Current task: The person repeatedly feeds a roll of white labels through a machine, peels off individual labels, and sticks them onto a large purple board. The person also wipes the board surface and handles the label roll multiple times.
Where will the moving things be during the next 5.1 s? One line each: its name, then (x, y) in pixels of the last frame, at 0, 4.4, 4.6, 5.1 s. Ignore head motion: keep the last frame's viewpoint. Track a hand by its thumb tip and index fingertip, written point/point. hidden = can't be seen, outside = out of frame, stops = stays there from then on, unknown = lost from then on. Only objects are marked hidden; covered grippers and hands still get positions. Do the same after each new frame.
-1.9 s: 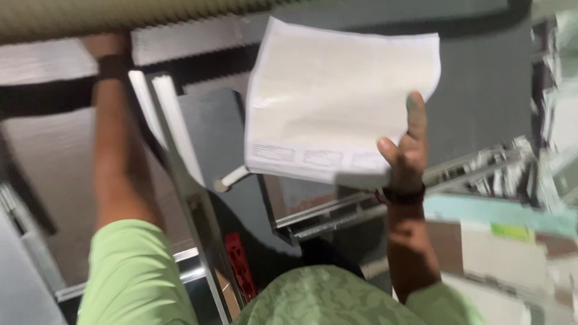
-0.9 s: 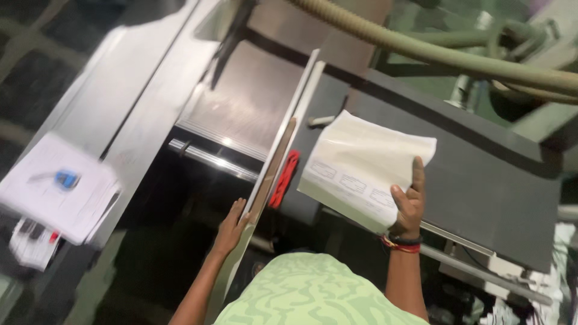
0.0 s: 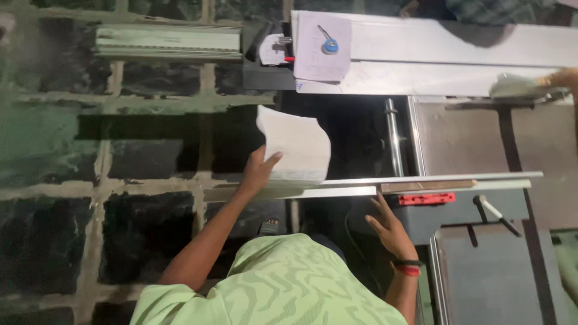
white label sheet: (294, 152) (318, 186) (319, 192) (324, 195)
left hand: (280, 154)/(279, 151) (305, 168)/(294, 161) (306, 172)/(297, 163) (315, 173)/(310, 168)
right hand: (368, 218)/(381, 192) (484, 254)/(506, 269) (488, 260)/(511, 277) (489, 262)/(510, 279)

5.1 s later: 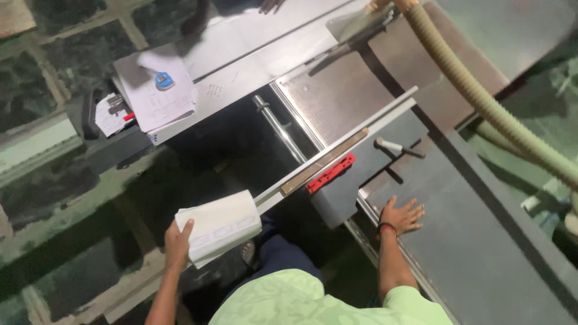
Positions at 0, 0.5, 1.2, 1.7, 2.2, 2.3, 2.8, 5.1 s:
white label sheet: (219, 227) (227, 192) (245, 177) (250, 187) (232, 181) (230, 181) (233, 179) (296, 258)
aluminium saw fence with grey carriage, lever and red block: (323, 165) (323, 167) (309, 178) (288, 191) (258, 194) (255, 193) (272, 181) (344, 254)
left hand: (193, 214)/(191, 209) (201, 185)/(174, 159) (234, 191)/(243, 180) (257, 197)/(255, 195) (240, 190)/(239, 187) (238, 190)/(236, 189) (243, 189)/(235, 189) (312, 290)/(296, 272)
right hand: (397, 188)/(421, 190) (340, 215)/(326, 215) (349, 227)/(359, 215) (368, 235)/(369, 216) (421, 276)/(424, 273) (421, 272)/(425, 266) (423, 258)/(426, 255) (443, 237)/(454, 237)

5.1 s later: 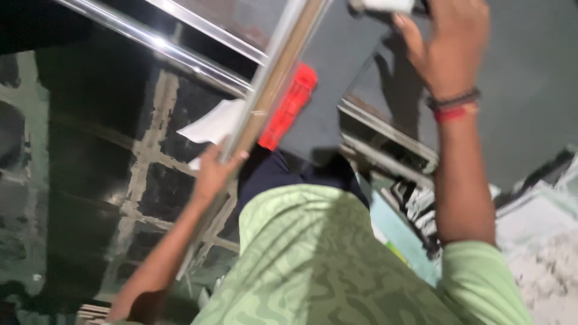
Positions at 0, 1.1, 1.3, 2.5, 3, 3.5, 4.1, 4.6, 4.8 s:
white label sheet: (215, 126) (237, 136) (241, 138) (241, 140) (239, 139) (242, 135) (238, 123) (238, 119) (237, 132)
aluminium saw fence with grey carriage, lever and red block: (271, 95) (289, 102) (297, 107) (297, 94) (296, 97) (270, 57) (287, 90) (291, 94) (296, 103)
left hand: (246, 155)/(227, 137) (275, 180)/(251, 149) (278, 182)/(256, 151) (272, 184)/(254, 155) (275, 179)/(254, 155) (258, 167)/(254, 148) (246, 146)/(250, 140) (242, 142)/(246, 134) (240, 163)/(246, 150)
right hand: (397, 21)/(422, 9) (475, 60)/(481, 65) (487, 70)/(493, 73) (468, 64)/(471, 73) (458, 50)/(454, 50) (488, 72)/(502, 50) (394, 147)/(408, 112) (388, 162)/(375, 171) (376, 169)/(369, 179)

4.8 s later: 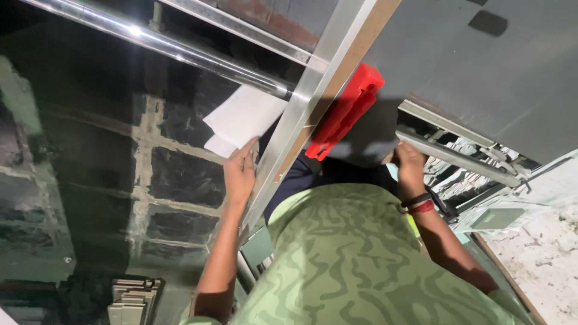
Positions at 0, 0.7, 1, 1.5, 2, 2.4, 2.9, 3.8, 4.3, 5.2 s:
white label sheet: (242, 117) (233, 190) (235, 188) (246, 179) (154, 247) outside outside outside outside outside
small white label: hidden hidden hidden hidden hidden outside outside outside outside (48, 43)
aluminium saw fence with grey carriage, lever and red block: (321, 97) (323, 97) (322, 97) (325, 72) stops
left hand: (249, 152)/(254, 138) (232, 208)/(235, 205) (232, 208)/(235, 204) (236, 191)/(240, 188) (168, 261)/(160, 255) outside outside outside outside outside
right hand: (399, 145)/(391, 156) (332, 122)/(331, 121) (343, 107)/(341, 106) (352, 94)/(350, 90) (397, 112)/(395, 102) (333, 232)/(323, 219) outside outside outside (45, 60)/(45, 38)

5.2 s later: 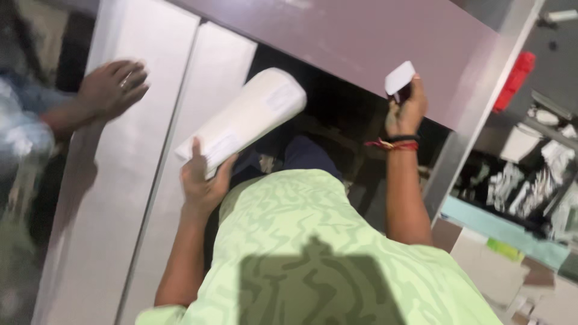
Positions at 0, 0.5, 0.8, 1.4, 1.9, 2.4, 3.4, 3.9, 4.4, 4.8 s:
white label sheet: (246, 119) (240, 132) (273, 107) (266, 111) (279, 96) (284, 97) (336, 77) (417, 54) (386, 28) outside
small white label: (399, 78) (430, 37) outside outside (388, 44) (377, 52) (378, 48) hidden hidden hidden
large purple board: (361, 45) (361, 45) (361, 45) (361, 45) (361, 45) (361, 45) (342, 28) (354, 18) (370, 3) outside
left hand: (230, 155)/(193, 132) (230, 165)/(203, 140) (262, 144)/(250, 111) (257, 144)/(232, 112) (265, 123)/(253, 85) (269, 126)/(258, 89) (317, 109)/(328, 68) (369, 74)/(361, 75) (357, 73)/(343, 46) (382, 12)/outside
right hand: (420, 76)/(410, 72) (442, 34)/(455, 24) (332, 2)/outside outside (388, 45)/(393, 45) (374, 67)/(389, 51) (358, 82)/(382, 55) (385, 100)/(396, 85) (387, 75)/(404, 50) (416, 18)/(424, 1)

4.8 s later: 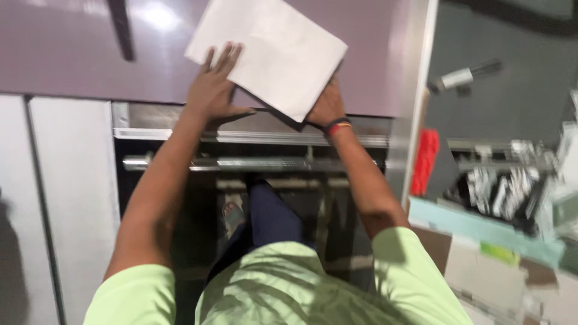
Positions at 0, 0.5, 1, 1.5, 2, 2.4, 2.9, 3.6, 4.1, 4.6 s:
white label sheet: (269, 52) outside outside (316, 90) (228, 264) (217, 318) outside outside outside (219, 314)
large purple board: (203, 52) outside outside outside hidden hidden hidden hidden hidden hidden
left hand: (251, 112)/(224, 95) outside outside (262, 126)/(276, 116) (170, 288)/(183, 276) outside outside outside outside outside
right hand: (291, 103)/(296, 80) outside outside (335, 101)/(337, 89) (304, 266)/(296, 209) (301, 319)/(296, 264) (311, 313)/(303, 264) (310, 311)/(305, 263) (296, 312)/(286, 262) (262, 280)/(254, 248)

